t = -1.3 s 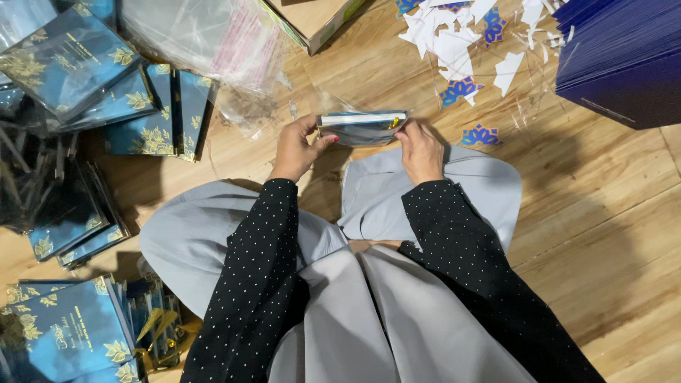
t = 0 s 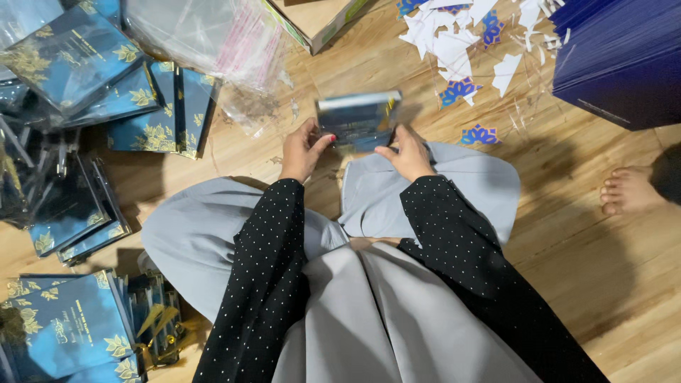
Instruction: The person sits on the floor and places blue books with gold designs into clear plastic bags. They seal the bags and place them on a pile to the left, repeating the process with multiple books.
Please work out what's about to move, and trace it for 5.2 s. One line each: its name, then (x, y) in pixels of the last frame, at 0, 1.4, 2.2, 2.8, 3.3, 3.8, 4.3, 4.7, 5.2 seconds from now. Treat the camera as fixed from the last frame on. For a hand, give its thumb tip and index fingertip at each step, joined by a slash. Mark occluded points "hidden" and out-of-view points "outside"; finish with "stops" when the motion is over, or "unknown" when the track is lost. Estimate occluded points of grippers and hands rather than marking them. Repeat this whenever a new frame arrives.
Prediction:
blue book with gold leaves: (359, 119) (334, 131) (339, 122) (346, 158) (348, 165) (350, 166) (346, 163) (350, 156) (354, 150)
clear plastic bag: (359, 126) (334, 125) (340, 114) (343, 145) (345, 149) (347, 150) (342, 148) (346, 137) (352, 137)
left hand: (334, 138)/(323, 135) (293, 102)/(307, 108) (323, 128)/(301, 84) (320, 131)/(315, 123) (307, 130)/(305, 125) (308, 117)/(302, 111) (305, 110)/(305, 111) (306, 116)/(305, 116) (317, 131)/(315, 129)
right hand: (375, 147)/(393, 139) (367, 113)/(364, 111) (393, 71)/(388, 75) (364, 133)/(367, 125) (375, 121)/(372, 119) (377, 109)/(371, 118) (368, 97)/(366, 103) (384, 94)/(382, 95) (404, 98)/(400, 101)

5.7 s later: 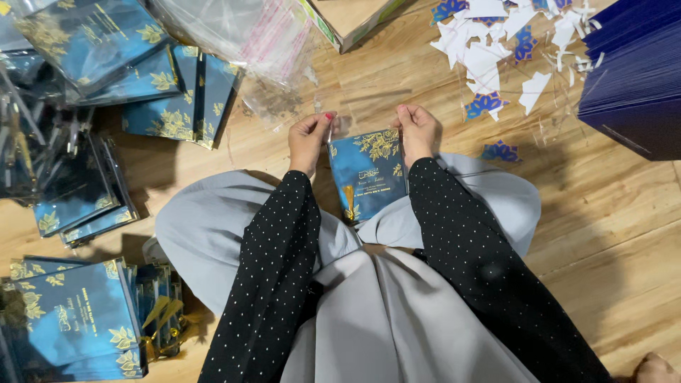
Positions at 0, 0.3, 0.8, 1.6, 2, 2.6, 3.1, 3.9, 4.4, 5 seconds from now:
blue book with gold leaves: (368, 173) (368, 173) (362, 175) (359, 176) (370, 170) (380, 168) (382, 177) (379, 173) (379, 172) (376, 167)
clear plastic bag: (366, 156) (366, 156) (358, 157) (353, 160) (367, 152) (378, 151) (382, 158) (378, 158) (378, 163) (375, 157)
left hand: (329, 116)/(334, 115) (327, 110)/(326, 107) (325, 110)/(325, 107) (323, 111)/(323, 107) (332, 114)/(325, 108) (348, 126)/(342, 117) (344, 137)/(342, 134) (340, 134)/(337, 132) (355, 135)/(350, 128) (350, 118)/(349, 114)
right hand: (401, 108)/(397, 110) (398, 108)/(395, 111) (363, 101)/(365, 87) (351, 85)/(347, 84) (607, 92)/(598, 81) (408, 119)/(408, 113) (423, 120)/(419, 122) (422, 119)/(421, 126) (403, 128)/(401, 121) (402, 117)/(403, 117)

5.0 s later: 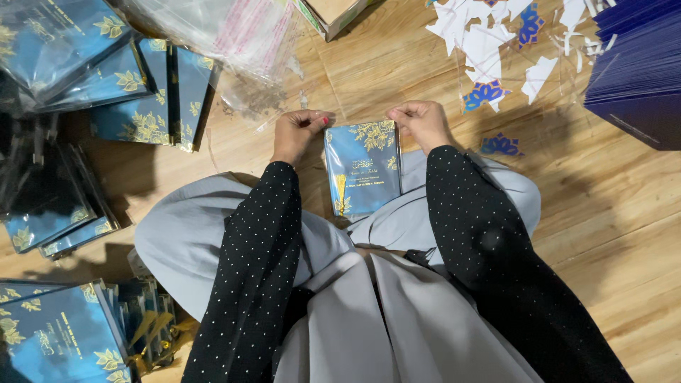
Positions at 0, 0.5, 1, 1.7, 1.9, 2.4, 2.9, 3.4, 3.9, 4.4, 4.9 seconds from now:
clear plastic bag: (362, 157) (360, 151) (358, 156) (359, 153) (360, 153) (362, 160) (360, 172) (361, 166) (360, 157) stops
left hand: (333, 117)/(332, 112) (330, 96)/(327, 90) (326, 89)/(325, 84) (325, 95)/(329, 86) (323, 87)/(326, 89) (325, 109)/(328, 105) (329, 158)/(321, 162) (321, 110)/(318, 110) (324, 127)/(321, 120) (319, 124)/(317, 124) (325, 125)/(322, 123)
right hand: (389, 114)/(391, 113) (392, 96)/(400, 84) (329, 137)/(329, 124) (384, 88)/(398, 66) (388, 89)/(393, 79) (403, 106)/(404, 101) (404, 148)/(410, 153) (403, 113)/(408, 110) (400, 102)/(401, 78) (409, 95)/(410, 87) (400, 112)/(398, 116)

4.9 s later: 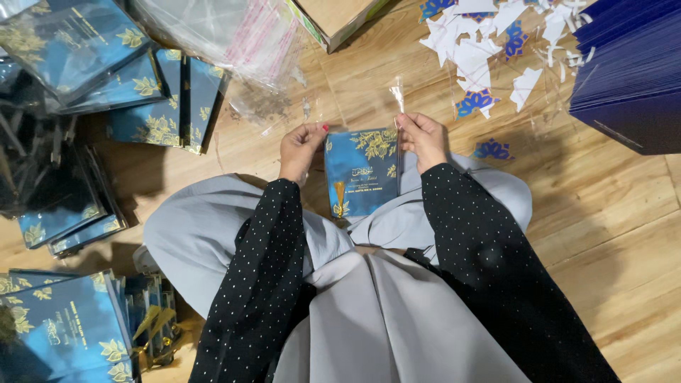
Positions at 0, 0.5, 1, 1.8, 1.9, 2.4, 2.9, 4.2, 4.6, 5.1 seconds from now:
blue book with gold leaves: (362, 172) (359, 174) (358, 173) (356, 172) (356, 172) (358, 176) (357, 176) (361, 164) (345, 146) (44, 40)
clear plastic bag: (362, 155) (358, 159) (357, 165) (355, 163) (356, 168) (358, 176) (357, 176) (361, 164) (344, 144) (44, 40)
left hand: (328, 128)/(325, 126) (324, 129)/(322, 131) (327, 127)/(323, 128) (322, 112)/(319, 104) (319, 125)/(319, 117) (321, 175)/(321, 169) (321, 173)/(325, 173) (336, 172)/(326, 157) (319, 153)/(315, 146) (37, 54)/(14, 63)
right hand: (397, 116)/(396, 119) (388, 117)/(389, 125) (382, 114)/(385, 117) (384, 110)/(386, 102) (387, 120)/(389, 114) (392, 160)/(397, 157) (389, 158)/(394, 161) (393, 163)/(397, 150) (396, 154)/(397, 145) (388, 154)/(387, 152)

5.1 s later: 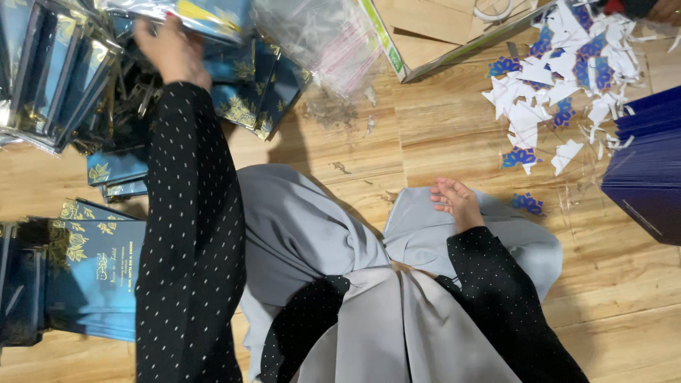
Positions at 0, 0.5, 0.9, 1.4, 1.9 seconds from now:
blue book with gold leaves: (236, 98) (236, 98) (225, 92) (312, 120) (444, 166)
left hand: (181, 22)/(152, 24) (221, 85)/(203, 103) (222, 103)/(218, 120) (309, 153)/(308, 154) (380, 145)/(367, 140)
right hand: (440, 184)/(437, 182) (435, 188)/(433, 185) (435, 191)/(434, 186) (441, 181)/(428, 180) (474, 176)/(475, 175)

